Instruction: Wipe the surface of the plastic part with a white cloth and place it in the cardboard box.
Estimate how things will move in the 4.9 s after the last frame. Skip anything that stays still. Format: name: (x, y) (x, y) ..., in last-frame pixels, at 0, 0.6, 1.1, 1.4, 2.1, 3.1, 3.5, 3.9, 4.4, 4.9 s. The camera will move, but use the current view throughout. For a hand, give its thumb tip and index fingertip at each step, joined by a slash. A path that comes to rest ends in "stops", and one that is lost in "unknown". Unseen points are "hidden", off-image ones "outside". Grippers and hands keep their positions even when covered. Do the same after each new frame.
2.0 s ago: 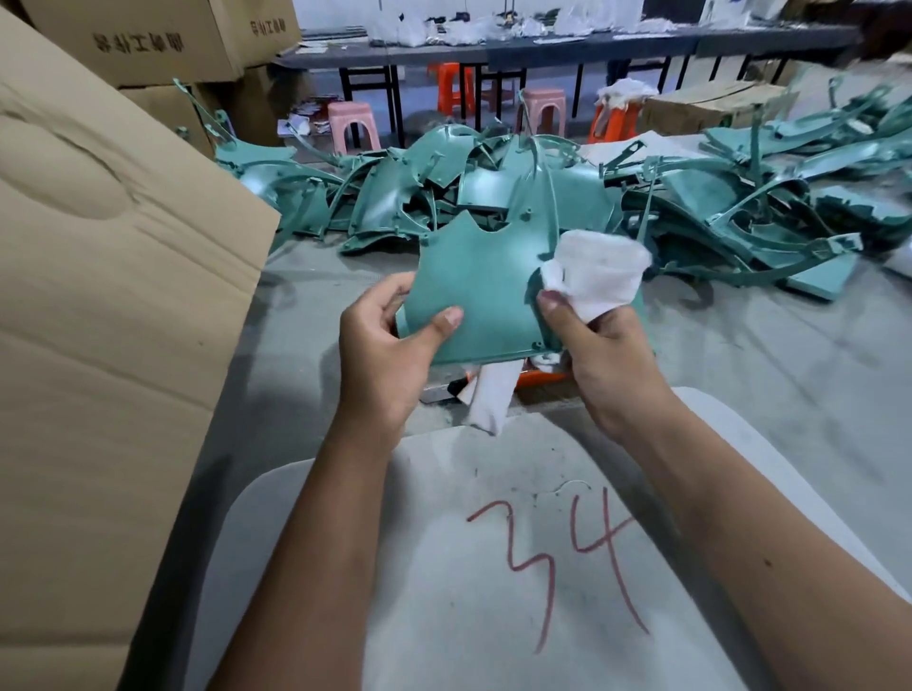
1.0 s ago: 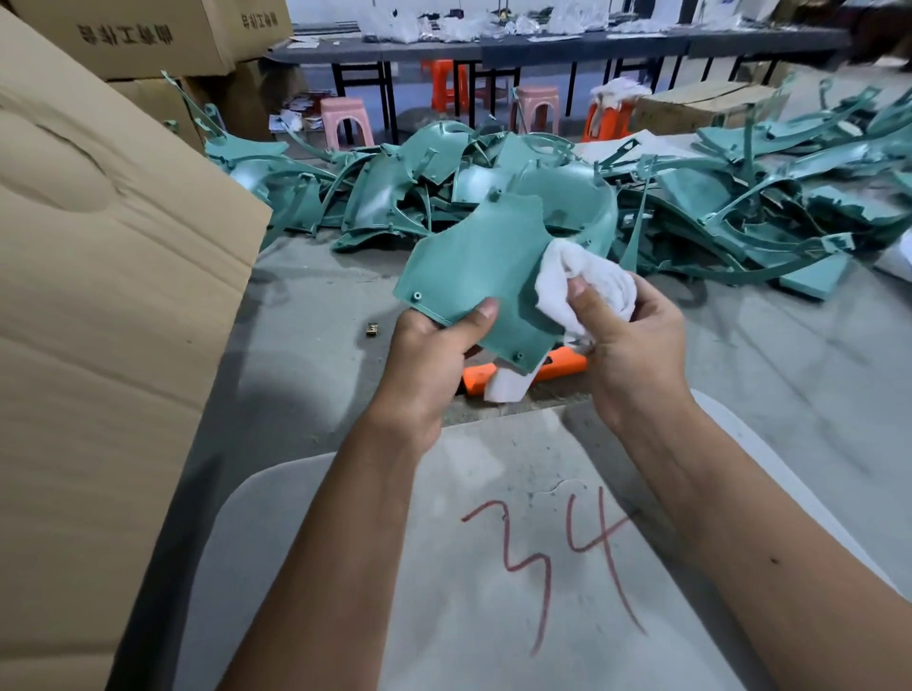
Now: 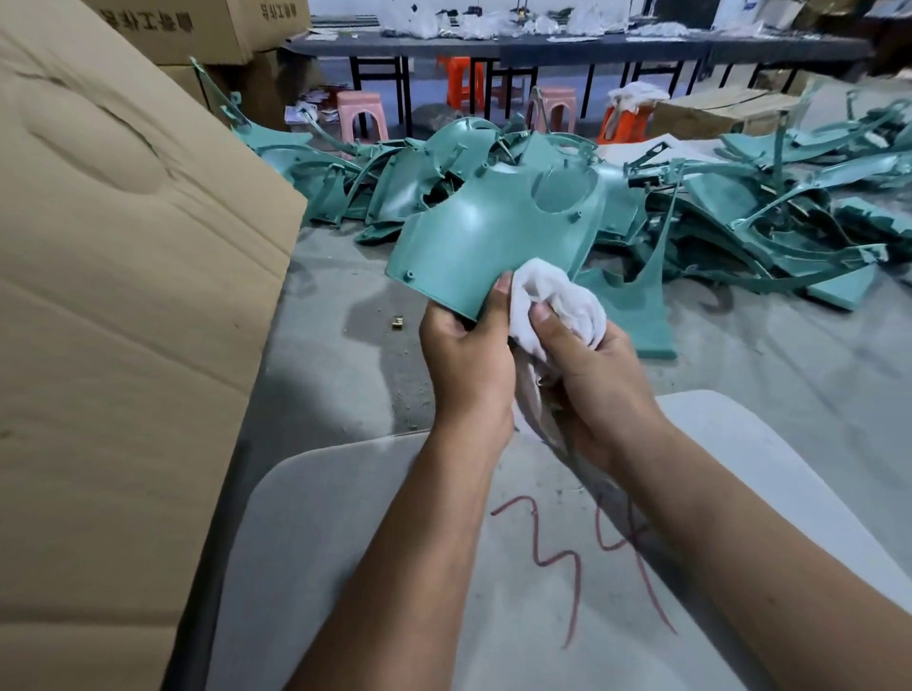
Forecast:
teal plastic part with long arm: (487, 245) (524, 271) (487, 282) (477, 283) (505, 315) (531, 297) (515, 342) (519, 332) (536, 320) (513, 308)
white cloth: (553, 313) (633, 323) (633, 328) (623, 333) (680, 296) (679, 281) (706, 263) (686, 268) (617, 296) (579, 299)
left hand: (504, 285)/(495, 269) (531, 300)/(528, 277) (486, 326)/(494, 283) (483, 322)/(481, 281) (496, 357)/(505, 302) (511, 308)/(509, 284) (503, 338)/(498, 323) (515, 335)/(514, 319) (530, 331)/(526, 313) (520, 321)/(510, 306)
right hand: (533, 314)/(522, 313) (633, 275)/(625, 290) (628, 275)/(620, 284) (619, 278)/(606, 290) (700, 251)/(667, 256) (651, 281)/(661, 274) (749, 242)/(685, 237) (695, 252)/(680, 259) (606, 282)/(595, 297) (557, 308)/(575, 339)

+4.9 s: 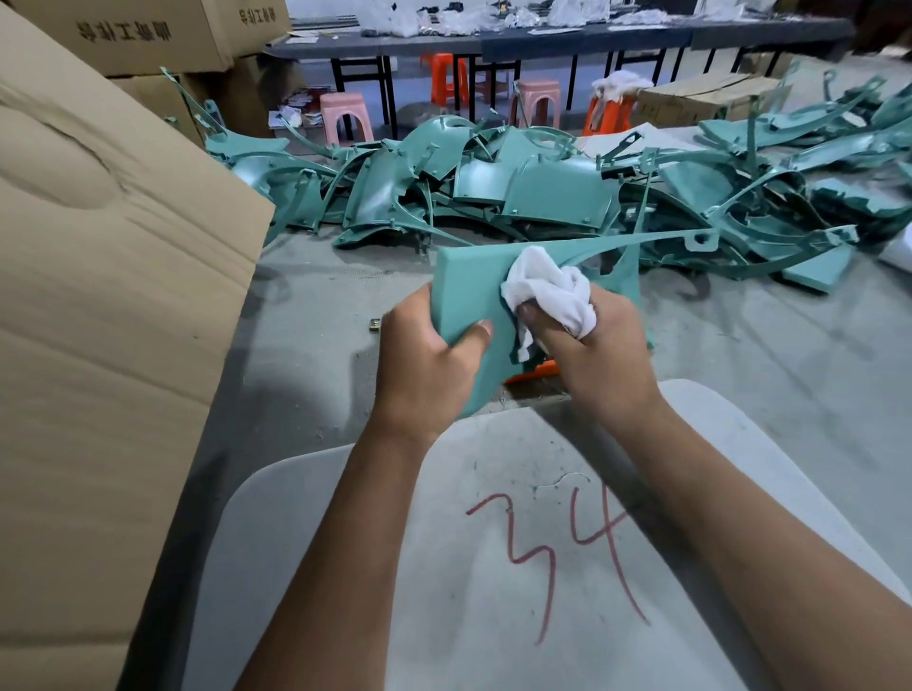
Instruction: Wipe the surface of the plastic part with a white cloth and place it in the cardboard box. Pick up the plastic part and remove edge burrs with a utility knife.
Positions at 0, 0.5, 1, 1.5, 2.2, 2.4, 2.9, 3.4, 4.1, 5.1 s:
teal plastic part with long arm: (482, 306) (465, 294) (451, 277) (489, 271) (443, 262) (446, 259) (443, 285) hidden hidden hidden
white cloth: (549, 295) (594, 263) (580, 275) (602, 258) (593, 262) (649, 258) (585, 292) (585, 292) (585, 292) (709, 252)
left hand: (488, 320)/(479, 305) (466, 302)/(462, 282) (446, 286)/(436, 266) (509, 304)/(493, 282) (477, 284)/(464, 264) (447, 296)/(447, 271) (452, 306)/(439, 289) unknown
right hand: (528, 304)/(547, 335) (591, 252)/(562, 271) (572, 264)/(535, 289) (586, 253)/(535, 274) (552, 269)/(535, 276) (613, 255)/(595, 295) (603, 315)/(640, 250) (230, 240)/(203, 164) outside (705, 283)/(730, 244)

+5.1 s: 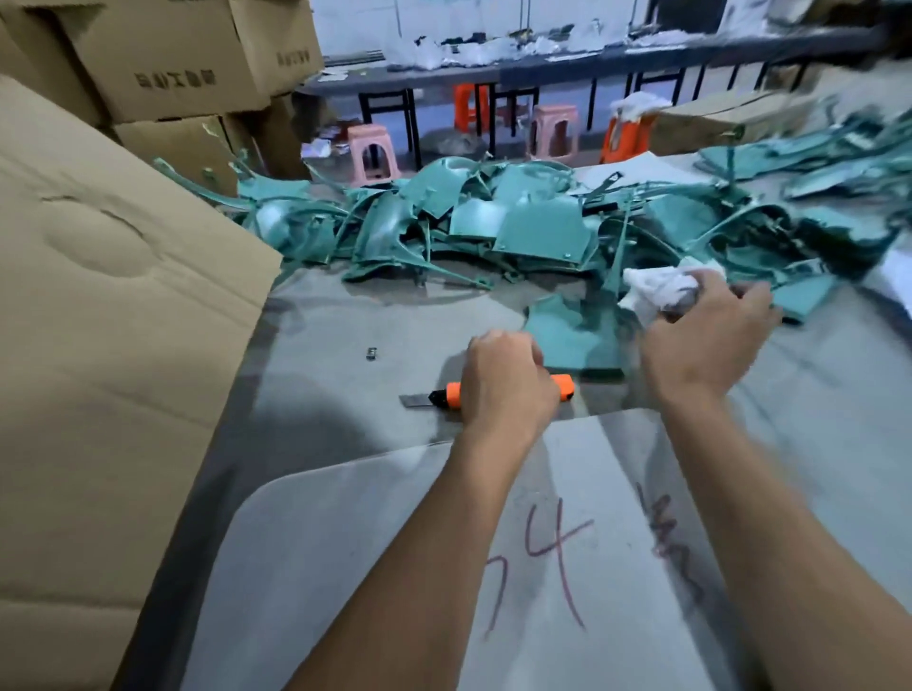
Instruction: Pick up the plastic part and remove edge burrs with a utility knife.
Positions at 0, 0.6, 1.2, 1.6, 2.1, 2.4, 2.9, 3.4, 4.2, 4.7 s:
white cloth: (667, 289) (693, 329) stops
teal plastic part with long arm: (574, 339) (480, 248) (420, 355) (444, 356) (444, 326) (447, 331) (447, 342) (416, 347) (390, 380) (404, 353)
orange utility knife: (492, 393) (492, 387) (534, 317) (501, 328) (477, 343) (486, 332) (495, 327) (503, 324) (557, 307) (445, 348)
left hand: (528, 367)/(540, 358) (464, 265)/(457, 258) (402, 344)/(384, 343) (423, 360)/(392, 332) (447, 343)/(453, 318) (438, 345)/(449, 325) (444, 352)/(454, 358) (414, 353)/(424, 337) (378, 385)/(392, 355) (407, 357)/(415, 349)
right hand: (666, 317)/(689, 281) (490, 391)/(502, 373) (541, 329)/(554, 341) (513, 337)/(527, 347) (496, 344)/(510, 368) (503, 334)/(517, 359) (511, 331)/(525, 349) (519, 325)/(529, 346) (573, 311)/(582, 334) (464, 352)/(482, 371)

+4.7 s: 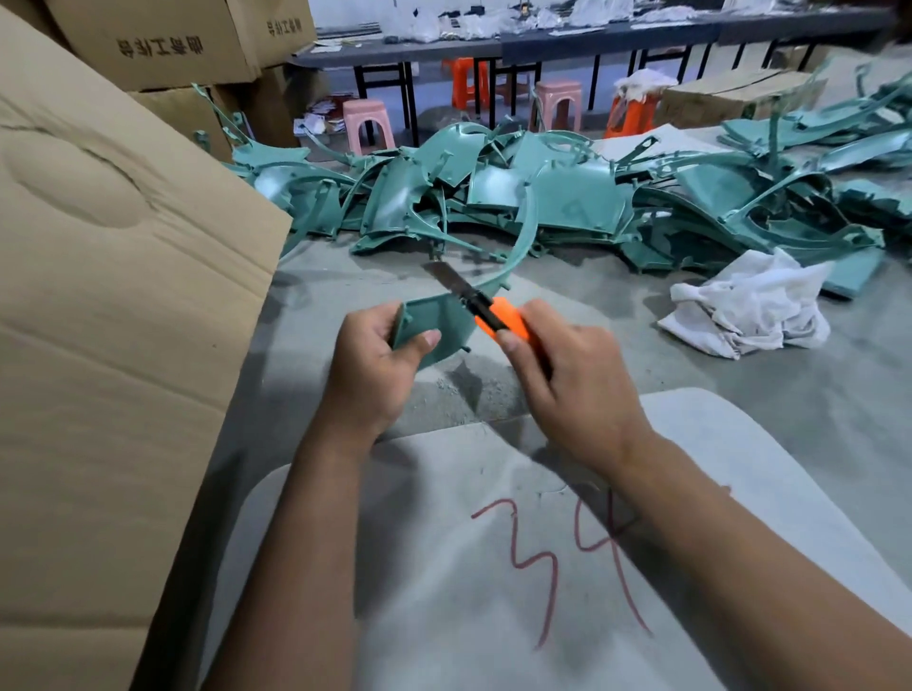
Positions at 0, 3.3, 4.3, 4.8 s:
teal plastic part with long arm: (439, 325) hidden (510, 360) (476, 371)
orange utility knife: (496, 316) (519, 318) (540, 309) (519, 321)
right hand: (505, 325)/(522, 347) (519, 328)/(545, 343) (532, 319)/(536, 348) (525, 327)/(526, 356)

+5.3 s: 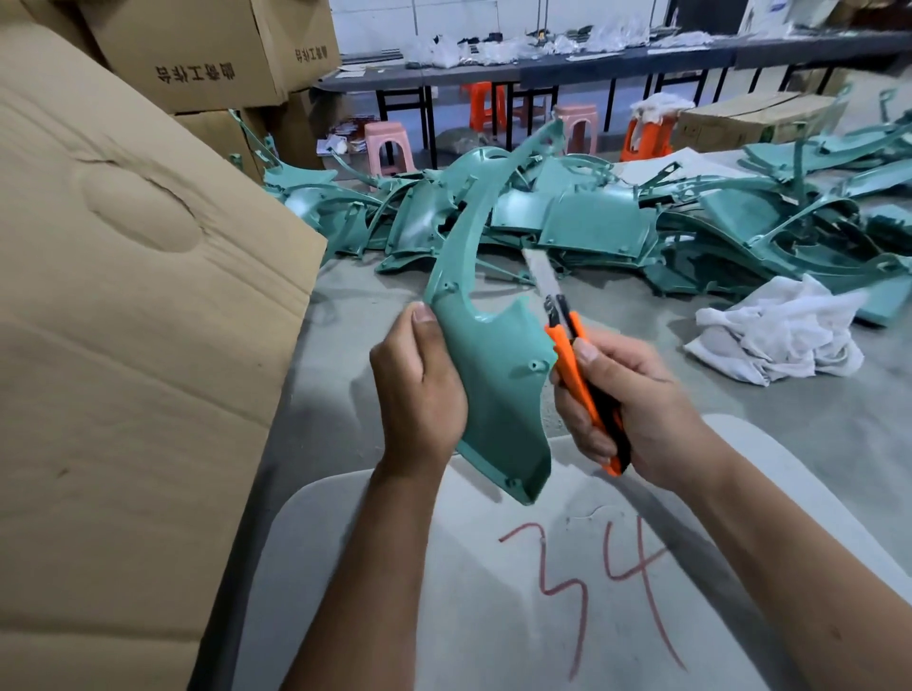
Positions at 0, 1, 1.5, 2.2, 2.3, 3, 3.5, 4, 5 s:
teal plastic part with long arm: (499, 385) (501, 400) (499, 410) (482, 385) (486, 390) (469, 374) (450, 383) (445, 386) (460, 367)
orange utility knife: (573, 356) (567, 322) (607, 300) (558, 338) (538, 341) (530, 348) (554, 345) (541, 390) (539, 346)
left hand: (416, 307)/(440, 347) (490, 342)/(497, 360) (492, 338)/(511, 367) (409, 312)/(441, 342) (416, 313)/(445, 346) (428, 333)/(452, 360) (386, 326)/(392, 363) (373, 331)/(391, 367) (454, 361)/(458, 369)
right hand: (574, 345)/(559, 382) (572, 330)/(575, 364) (599, 318)/(592, 353) (575, 340)/(573, 377) (556, 346)/(564, 386) (545, 350)/(553, 376) (566, 348)/(586, 369) (548, 388)/(564, 409) (553, 347)/(560, 373)

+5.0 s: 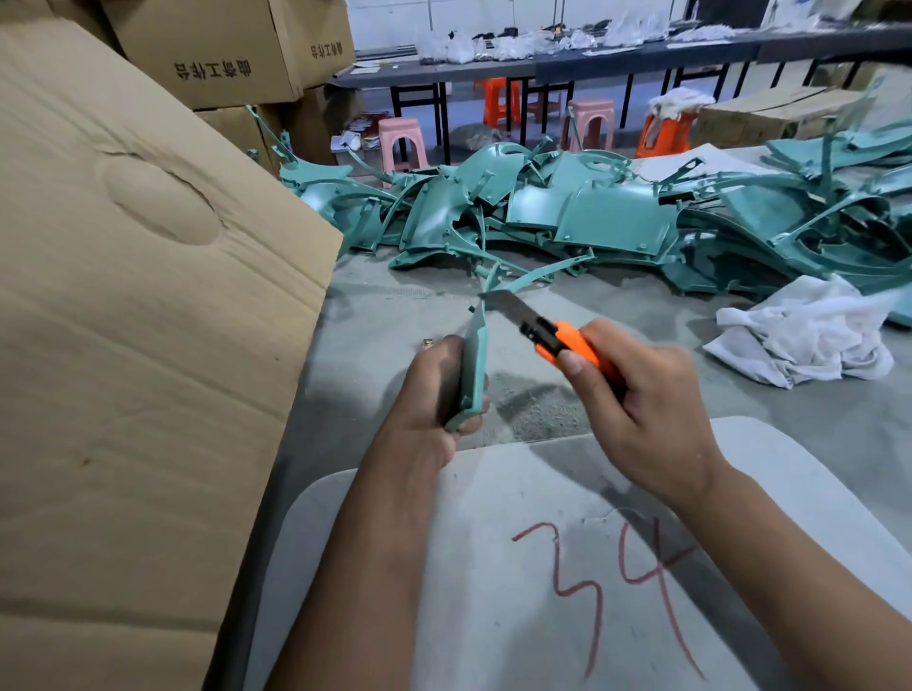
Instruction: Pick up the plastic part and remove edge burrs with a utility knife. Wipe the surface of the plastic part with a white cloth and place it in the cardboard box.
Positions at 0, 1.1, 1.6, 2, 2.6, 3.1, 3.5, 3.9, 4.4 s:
white cloth: (799, 332) (799, 332) (799, 332) (799, 332) (799, 332) (799, 332) (799, 332) (767, 332) (631, 324)
teal plastic part with long arm: (475, 363) (477, 329) (486, 279) (498, 279) (504, 296) (518, 308) (533, 327) (577, 383) (569, 401)
orange utility knife: (563, 342) (663, 296) (571, 343) (556, 355) (579, 360) (625, 342) (656, 391) (656, 391) hidden
left hand: (469, 358)/(473, 366) (432, 329)/(444, 329) (455, 303)/(446, 292) (464, 301)/(455, 291) (466, 313)/(459, 298) (476, 310)/(470, 289) (465, 301)/(480, 305) (500, 311)/(500, 369) (509, 309)/(491, 373)
right hand: (571, 345)/(578, 372) (658, 303)/(661, 343) (569, 347)/(593, 376) (560, 358)/(579, 378) (572, 357)/(586, 380) (600, 337)/(629, 357) (624, 338)/(651, 324) (749, 364)/(760, 332) (662, 293)/(600, 303)

